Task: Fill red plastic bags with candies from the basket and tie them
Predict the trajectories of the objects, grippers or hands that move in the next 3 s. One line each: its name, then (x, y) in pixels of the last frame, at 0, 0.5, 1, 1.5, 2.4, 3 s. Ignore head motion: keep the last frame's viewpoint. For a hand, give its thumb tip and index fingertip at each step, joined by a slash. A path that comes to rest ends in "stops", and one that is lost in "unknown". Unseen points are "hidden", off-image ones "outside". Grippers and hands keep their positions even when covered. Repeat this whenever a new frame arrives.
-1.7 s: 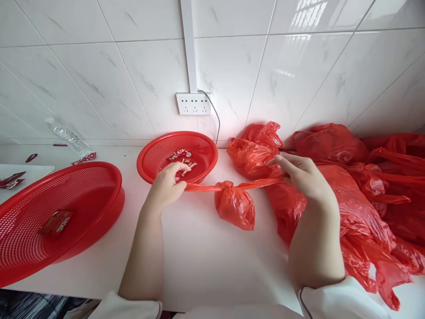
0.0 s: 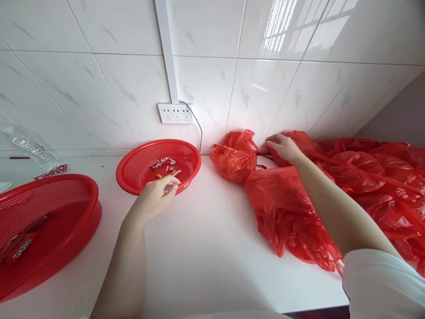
red plastic bag with handles: hidden hidden hidden hidden (189, 174) (194, 186)
left hand: (178, 187)/(180, 187) (174, 187)/(177, 187) (177, 190)/(181, 190) (173, 192)/(179, 192) (192, 183)/(194, 167) (181, 185)/(180, 180)

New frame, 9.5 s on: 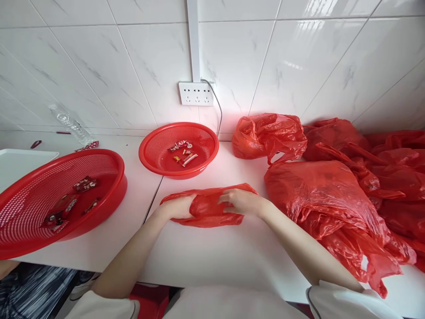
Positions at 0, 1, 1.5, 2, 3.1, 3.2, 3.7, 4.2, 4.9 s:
red perforated plastic basket: (179, 151) (179, 151) (180, 150) (179, 140) (197, 137) (194, 137) (193, 134) (204, 136) (203, 138)
long white wrapped candy bar: hidden hidden hidden hidden (218, 165) (218, 166) (219, 174) (227, 202) (227, 202)
red candy with cream wrapper ends: hidden hidden hidden hidden (198, 156) (198, 156) (198, 156) (198, 156) (210, 173)
left hand: (198, 214)/(200, 209) (193, 225)/(203, 198) (179, 171)/(184, 179) (185, 180)/(186, 177) (192, 184)/(195, 177) (190, 183)/(193, 175) (189, 183)/(191, 175) (194, 185)/(195, 181) (193, 185)/(195, 179)

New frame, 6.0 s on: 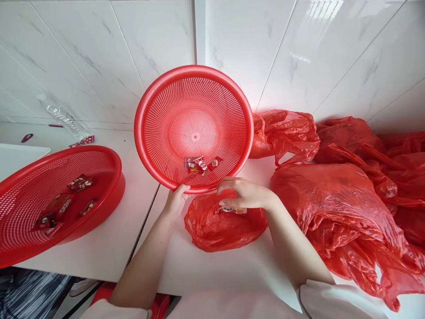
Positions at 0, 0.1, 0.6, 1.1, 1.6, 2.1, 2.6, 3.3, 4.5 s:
red perforated plastic basket: (194, 131) (196, 131) (219, 136) (225, 138) (202, 132) (219, 136) (204, 134) (224, 140) (218, 141)
small yellow and red candy: hidden hidden hidden hidden (215, 186) (209, 229) stops
red candy packet with round logo: (215, 163) (215, 163) (215, 163) (215, 163) (215, 163) (226, 172) (223, 179) (227, 221) hidden
red and white wrapped candy: (201, 164) (201, 164) (201, 164) (201, 164) (201, 164) (201, 164) (201, 164) (224, 175) (220, 219)
dark brown and white wrapped candy: (191, 164) (191, 164) (191, 164) (191, 164) (191, 164) (191, 164) (191, 164) (191, 164) (217, 177)
left hand: (191, 186)/(192, 173) (191, 186)/(193, 175) (201, 192)/(205, 183) (202, 193)/(206, 186) (194, 187)/(197, 177) (199, 191)/(201, 185) (193, 187)/(195, 180) (201, 193)/(203, 191) (199, 191)/(200, 191)
right hand: (223, 198)/(219, 195) (222, 191)/(219, 188) (216, 190)/(214, 191) (210, 189)/(205, 176) (216, 182)/(211, 183) (220, 181)/(220, 172) (223, 182)/(223, 187) (221, 180)/(219, 170) (221, 176)/(214, 173)

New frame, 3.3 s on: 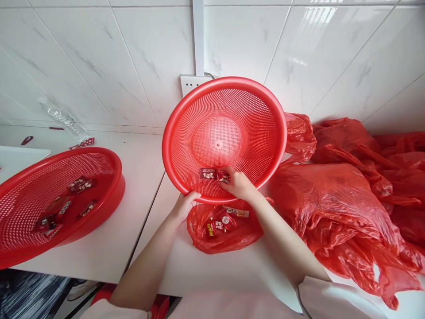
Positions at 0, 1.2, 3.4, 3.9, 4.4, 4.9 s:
red perforated plastic basket: (223, 141) (218, 142) (119, 198) (25, 248) (38, 207) (38, 207)
red perforated plastic basket: (56, 204) (56, 204) hidden (176, 150) stops
red and white wrapped candy: (223, 175) (220, 220) hidden hidden hidden hidden
right hand: (221, 181)/(219, 171) (221, 177)/(214, 173) (224, 204)/(222, 188) (106, 238)/(115, 216) (150, 255)/(140, 230) (270, 184)/(267, 170)

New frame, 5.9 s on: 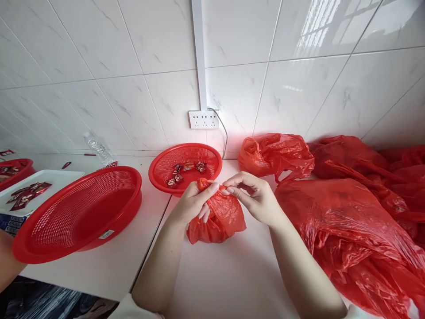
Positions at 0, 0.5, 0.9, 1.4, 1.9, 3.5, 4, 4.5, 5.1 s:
red plastic bag holding spare bags: (276, 155) (276, 155) (276, 155) (276, 155) (276, 155) (276, 155) (276, 155) (269, 163) (261, 173)
red plastic bag with handles: (218, 216) (221, 215) (220, 219) (229, 208) (239, 200) outside outside hidden hidden
left hand: (219, 183)/(224, 194) (202, 199)/(217, 202) (210, 189)/(213, 190) (208, 187)/(214, 184) (179, 186)/(180, 176) (202, 195)/(205, 184) (202, 196)/(206, 185) (200, 196)/(206, 186) (213, 200)/(218, 193)
right hand: (231, 188)/(225, 187) (231, 187)/(221, 180) (225, 191)/(220, 185) (248, 171)/(243, 173) (310, 149)/(298, 167) outside (394, 157)/(397, 153) unknown

